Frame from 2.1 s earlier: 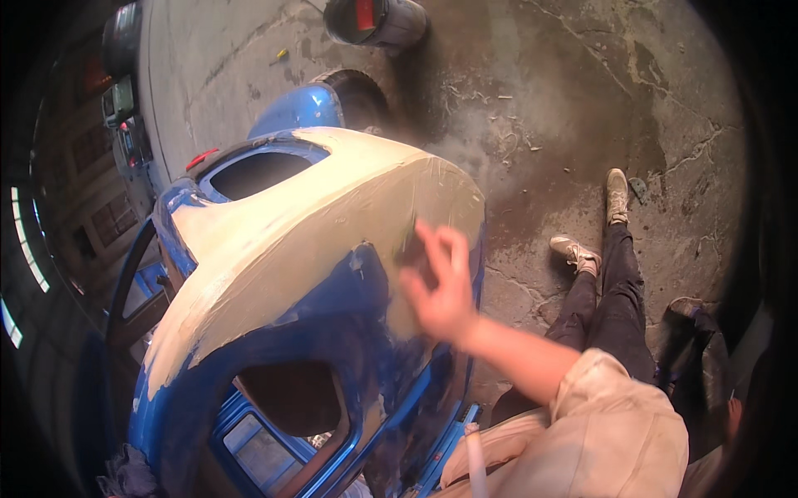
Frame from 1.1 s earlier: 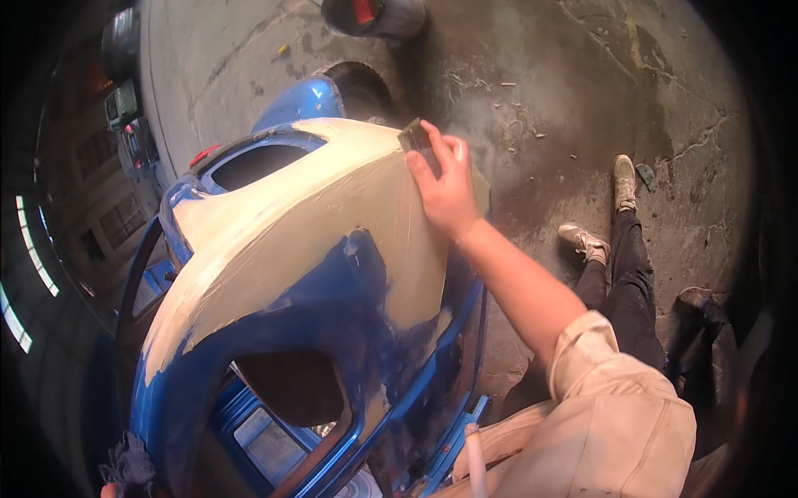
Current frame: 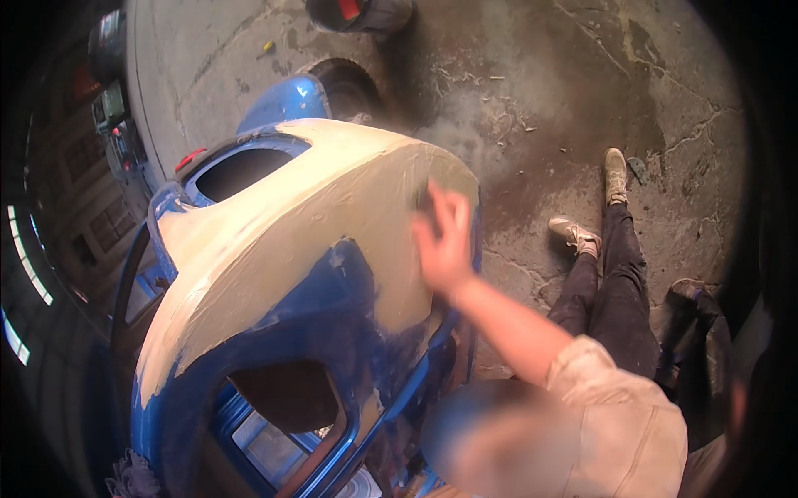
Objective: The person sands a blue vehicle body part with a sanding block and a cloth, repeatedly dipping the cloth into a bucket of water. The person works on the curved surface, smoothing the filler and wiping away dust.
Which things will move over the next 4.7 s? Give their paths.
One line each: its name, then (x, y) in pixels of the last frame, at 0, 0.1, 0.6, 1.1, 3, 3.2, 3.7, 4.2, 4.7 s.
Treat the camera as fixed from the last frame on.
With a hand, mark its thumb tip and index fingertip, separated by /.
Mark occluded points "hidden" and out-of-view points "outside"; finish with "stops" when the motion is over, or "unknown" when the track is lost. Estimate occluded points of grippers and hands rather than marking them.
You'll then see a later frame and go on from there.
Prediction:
dark sanding block with sandpaper: (426, 207) (426, 160) (433, 193) (424, 273) (415, 229) (405, 219) (381, 135) (385, 247) (389, 253)
right hand: (410, 234)/(429, 192) (416, 175)/(434, 140) (420, 212)/(440, 176) (410, 287)/(430, 245) (401, 267)/(416, 222) (390, 241)/(407, 193) (375, 169)/(391, 122) (371, 269)/(381, 212) (377, 277)/(385, 221)

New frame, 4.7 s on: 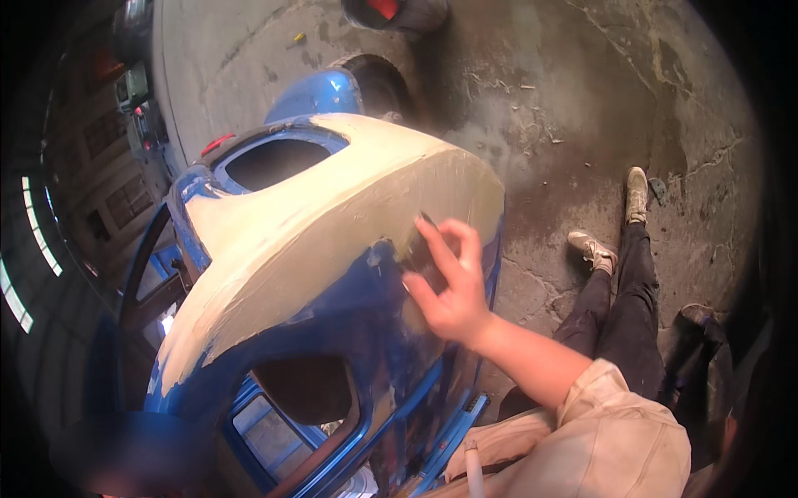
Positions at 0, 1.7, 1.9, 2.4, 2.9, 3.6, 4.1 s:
dark sanding block with sandpaper: (420, 255) (400, 193) (423, 261) (418, 134) (422, 231) (437, 142) (433, 182)
right hand: (406, 277)/(419, 223) (387, 227)/(404, 167) (406, 276)/(421, 223) (409, 179)/(421, 135) (403, 256)/(425, 205) (426, 164)/(439, 132) (422, 193)/(434, 156)

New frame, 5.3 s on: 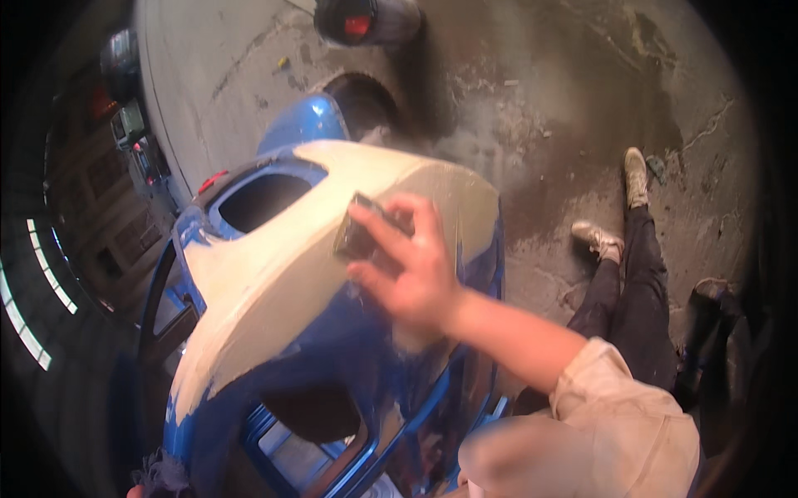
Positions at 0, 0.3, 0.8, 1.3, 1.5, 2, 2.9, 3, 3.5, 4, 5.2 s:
dark sanding block with sandpaper: (368, 235) (383, 194) (389, 194) (463, 159) (409, 254) (442, 141) (444, 236) (440, 283) (452, 176) (457, 171) (463, 200)
dark blue cloth: (162, 476) (161, 472) (162, 468) (150, 449) (157, 467) (150, 456) (158, 463) (155, 465) (152, 456) (155, 458) (157, 462)
left hand: (181, 488)/outside (179, 484)/outside (175, 481)/outside (169, 473)/(162, 491) (173, 483)/outside (169, 474)/(161, 492) (172, 478)/(163, 495) (173, 482)/outside (168, 475)/(161, 491) (173, 474)/(164, 491) (167, 473)/(158, 487)
right hand: (364, 255)/(368, 198) (381, 208)/(390, 163) (390, 212)/(396, 172) (445, 181)/(453, 155) (397, 269)/(405, 222) (434, 162)/(442, 138) (435, 237)/(447, 202) (427, 287)/(440, 248) (440, 198)/(454, 172) (448, 189)/(464, 163) (452, 210)/(465, 184)

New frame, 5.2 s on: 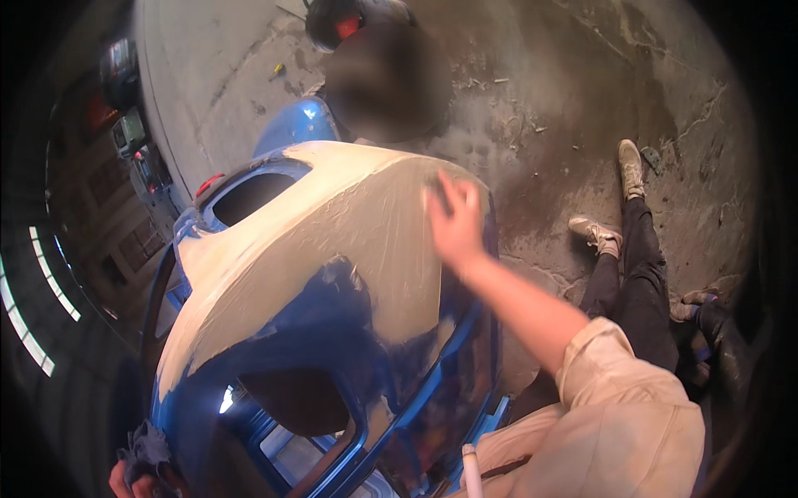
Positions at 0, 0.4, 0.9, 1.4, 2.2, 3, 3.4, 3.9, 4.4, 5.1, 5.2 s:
dark sanding block with sandpaper: (438, 193) (463, 268) (583, 247) (652, 249) (711, 234) (658, 13) outside outside outside (377, 7) (373, 7)
dark blue cloth: (147, 453) (159, 444) (361, 342) (352, 162) (390, 299) (500, 96) outside outside outside (372, 30) (367, 29)
left hand: (157, 463)/(148, 477) (197, 472)/(187, 461) (408, 344)/(407, 331) (403, 143)/(395, 143) (427, 302)/(417, 298) (519, 96)/(492, 102) outside outside (324, 12)/(333, 3) (372, 14)/(372, 30) (375, 15)/(381, 26)
right hand: (427, 204)/(439, 177) (457, 284)/(463, 254) (582, 230)/(586, 205) (653, 231)/(651, 210) (722, 213)/(707, 196) unknown

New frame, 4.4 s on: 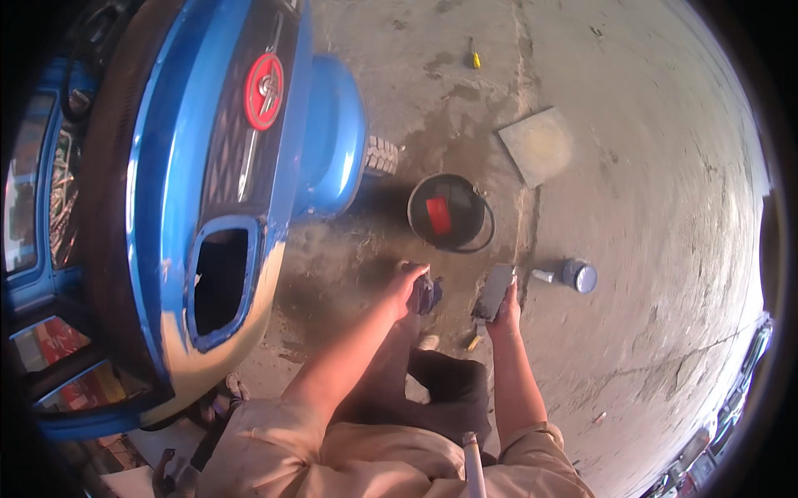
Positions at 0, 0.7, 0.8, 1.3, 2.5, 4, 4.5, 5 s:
dark sanding block with sandpaper: (494, 293) (458, 222) (456, 224) (447, 234) (471, 238) hidden hidden hidden
dark blue cloth: (426, 293) (434, 213) (436, 211) (443, 201) hidden hidden hidden hidden
left hand: (423, 266)/(427, 275) (447, 224)/(434, 212) (446, 224)/(436, 218) (449, 201)/(437, 206) unknown
right hand: (515, 278)/(496, 273) (451, 218)/(469, 217) (448, 219)/(462, 222) (453, 211)/(440, 222) (468, 235)/(471, 239) (457, 234)/(460, 239) unknown

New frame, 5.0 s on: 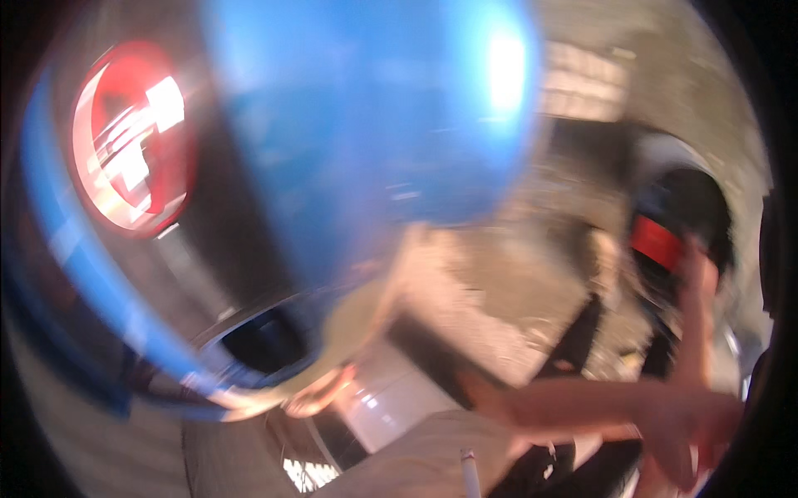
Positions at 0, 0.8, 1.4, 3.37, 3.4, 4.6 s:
dark sanding block with sandpaper: hidden (691, 241) (678, 261) outside outside (472, 411)
dark blue cloth: hidden hidden (690, 216) (580, 422) (561, 437) (236, 435)
right hand: (689, 235)/(690, 252) (714, 224)/(692, 221) (700, 210)/(680, 213) outside outside (480, 424)/(486, 409)

